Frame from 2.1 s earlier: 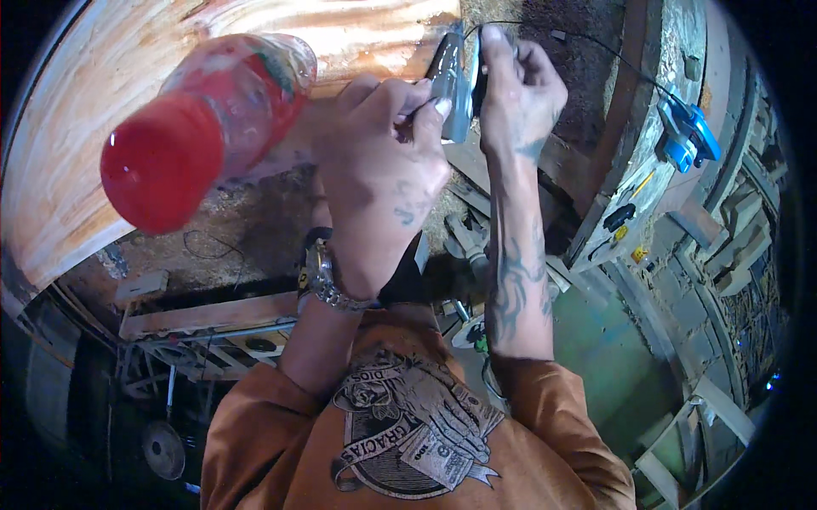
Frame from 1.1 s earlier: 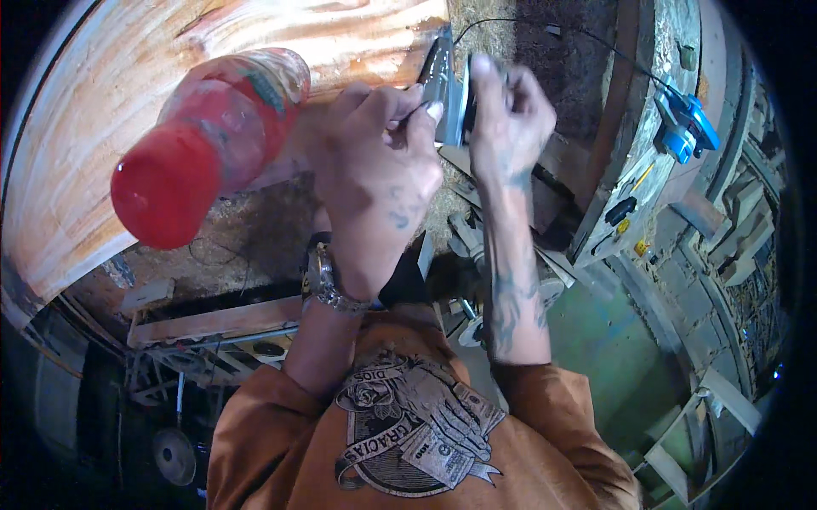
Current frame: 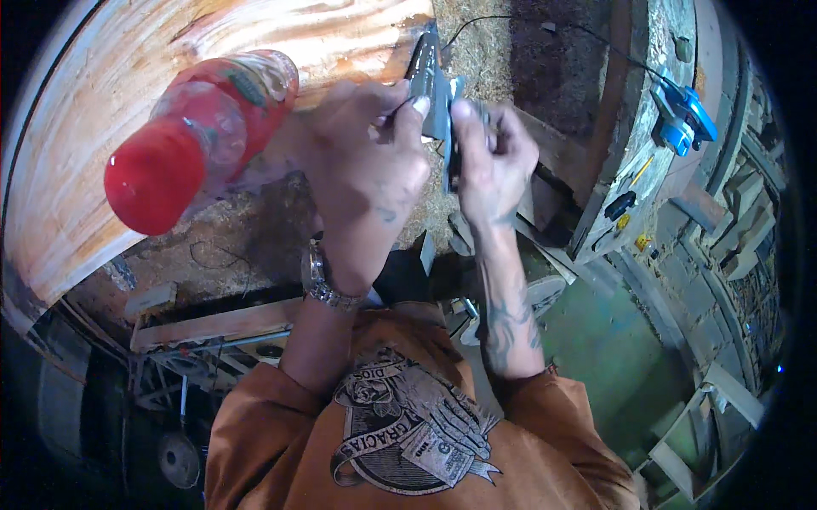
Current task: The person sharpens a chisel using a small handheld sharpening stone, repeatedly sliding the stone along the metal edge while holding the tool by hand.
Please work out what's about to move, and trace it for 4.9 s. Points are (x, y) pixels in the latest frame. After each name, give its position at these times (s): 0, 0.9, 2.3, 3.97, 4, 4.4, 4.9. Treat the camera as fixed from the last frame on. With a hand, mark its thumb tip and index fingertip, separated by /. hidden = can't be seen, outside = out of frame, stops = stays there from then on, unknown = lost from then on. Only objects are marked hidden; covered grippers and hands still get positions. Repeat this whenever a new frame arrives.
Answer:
metal planer blade in holder: (452, 143) (451, 153) (451, 105) (445, 154) (444, 154) (451, 128) (449, 122)
right hand: (457, 95)/(465, 126) (458, 99)/(455, 120) (460, 68)/(460, 97) (459, 92)/(455, 108) (458, 97)/(456, 112) (461, 81)/(457, 106) (460, 72)/(458, 94)

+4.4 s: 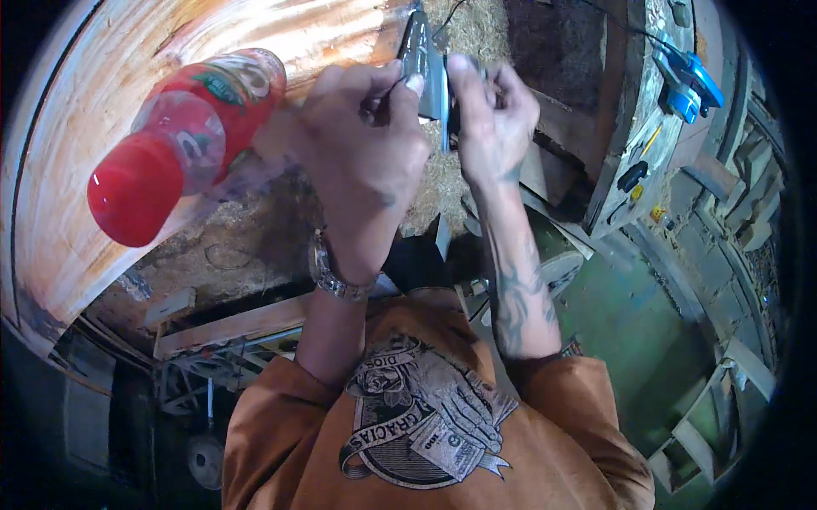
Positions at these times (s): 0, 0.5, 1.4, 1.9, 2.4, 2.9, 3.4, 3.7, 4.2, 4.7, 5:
metal planer blade in holder: (449, 107) (447, 101) (446, 81) (453, 53) (504, 228) (562, 204) (584, 337) (616, 463) (612, 453) (616, 443) (613, 434)
left hand: (406, 77)/(390, 75) (406, 81)/(392, 78) (404, 90)/(390, 86) (401, 84)/(393, 82) (392, 70)/(378, 72) (519, 226)/(609, 213) (550, 400)/(536, 365) (594, 492)/(592, 461) (600, 469)/(601, 473) (597, 454)/(602, 460) (606, 434)/(613, 440)
right hand: (454, 59)/(454, 84) (452, 49)/(453, 72) (461, 38)/(459, 71) (468, 23)/(466, 55) (522, 199)/(515, 205) (574, 181)/(568, 201) (660, 293)/(566, 292) (664, 440)/(633, 438) (678, 428)/(638, 414) (640, 454)/(630, 414) (637, 439)/(642, 397)

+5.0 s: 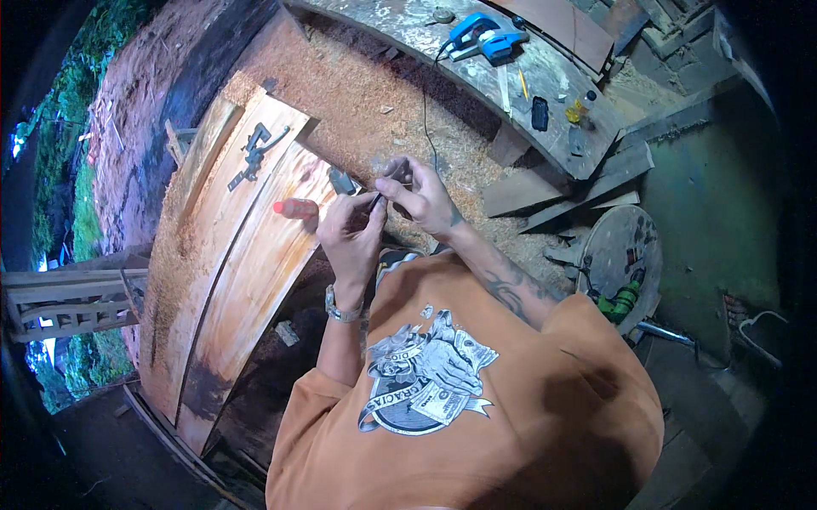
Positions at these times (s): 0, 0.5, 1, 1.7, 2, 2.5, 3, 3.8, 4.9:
metal planer blade in holder: (378, 195) (423, 179) (425, 190) (412, 199) (401, 191) (403, 196) (383, 201) (372, 181) (368, 187)
left hand: (380, 199)/(371, 195) (407, 206)/(400, 197) (409, 210)/(403, 201) (405, 209)/(395, 201) (396, 205)/(386, 199) (390, 210)/(383, 202) (381, 210)/(374, 205) (361, 203)/(356, 199) (350, 192)/(344, 190)
right hand: (377, 181)/(385, 175) (401, 193)/(412, 163) (403, 204)/(416, 157) (417, 173)/(405, 162) (415, 159)/(399, 167) (422, 162)/(401, 179) (384, 184)/(386, 188) (369, 166)/(369, 180) (361, 180)/(370, 191)

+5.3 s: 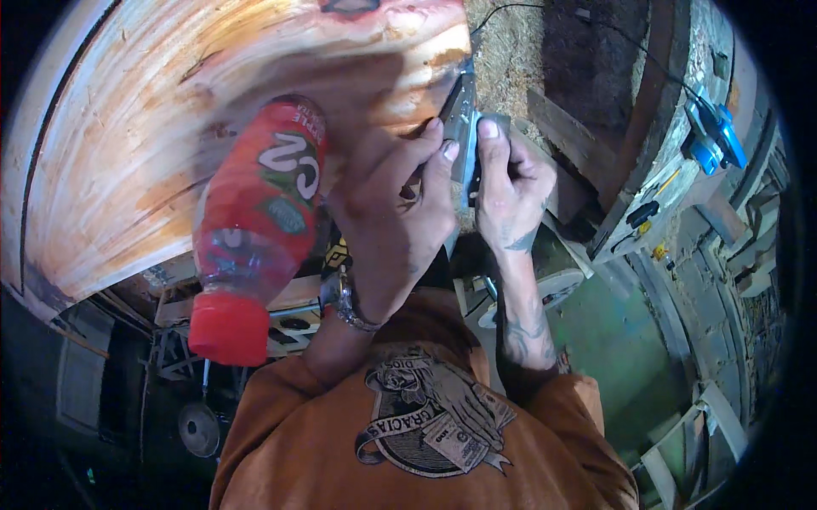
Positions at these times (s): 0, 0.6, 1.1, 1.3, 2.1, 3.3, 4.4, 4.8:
metal planer blade in holder: (483, 156) (480, 152) (479, 159) (479, 174) (477, 161) stops
right hand: (482, 127)/(472, 155) (479, 124)/(470, 158) (484, 122)/(473, 157) (481, 132)/(472, 166) (478, 128)/(470, 164) (489, 131)/(465, 152) (476, 150)/(467, 179) (480, 136)/(465, 158)

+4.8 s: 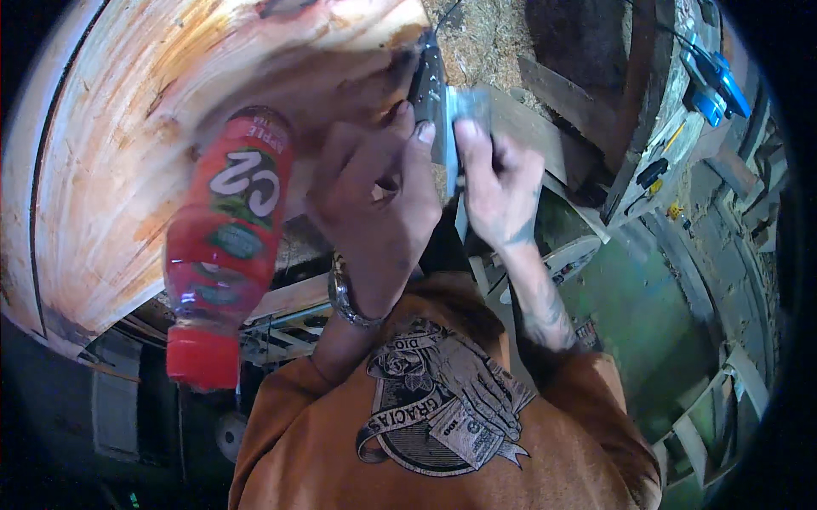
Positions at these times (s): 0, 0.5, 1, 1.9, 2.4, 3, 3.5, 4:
metal planer blade in holder: (462, 135) (460, 149) (457, 134) (462, 152) (460, 135) (462, 152) (464, 132) (457, 110)
right hand: (459, 114)/(449, 138) (458, 119)/(457, 149) (457, 117)/(453, 147) (458, 124)/(457, 153) (457, 120)/(452, 144) stops

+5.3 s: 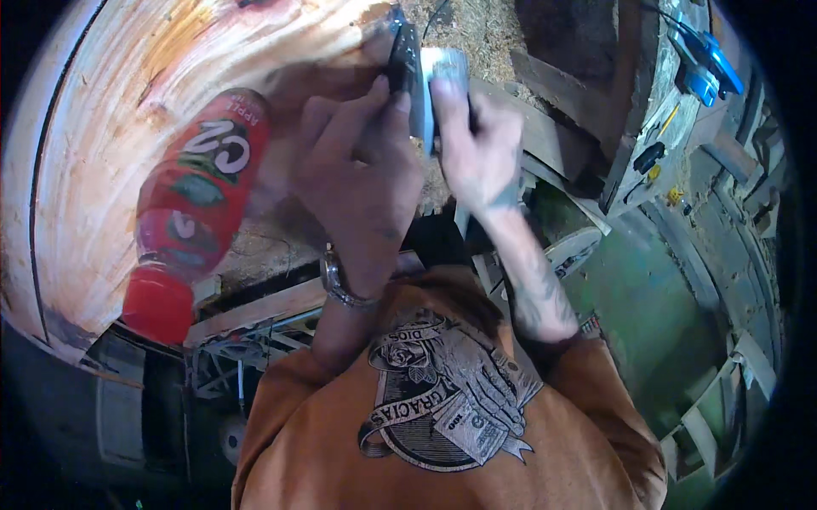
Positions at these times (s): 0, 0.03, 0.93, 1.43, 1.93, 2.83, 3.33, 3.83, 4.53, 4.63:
metal planer blade in holder: (439, 94) (434, 83) (446, 91) (445, 79) (447, 103) (436, 86) (440, 81) (437, 84) (595, 232) (646, 304)
dark grey sharpening stone: (406, 71) (401, 73) (403, 75) (402, 74) (406, 75) (395, 66) (401, 87) (406, 67) (387, 48) (391, 58)
left hand: (394, 95)/(379, 84) (394, 98)/(378, 86) (395, 105)/(387, 91) (399, 102)/(389, 91) (398, 100)/(387, 86) (395, 102)/(392, 106) (396, 92)/(387, 84) (392, 71)/(377, 66) (372, 71)/(353, 64) (436, 113)/(409, 84)
right hand: (436, 85)/(435, 119) (432, 75)/(433, 110) (439, 90)/(441, 119) (443, 77)/(443, 105) (442, 85)/(439, 106) (435, 89)/(432, 104) (434, 68)/(421, 81) (427, 54)/(422, 64) (641, 190)/(612, 206) (679, 275)/(650, 312)

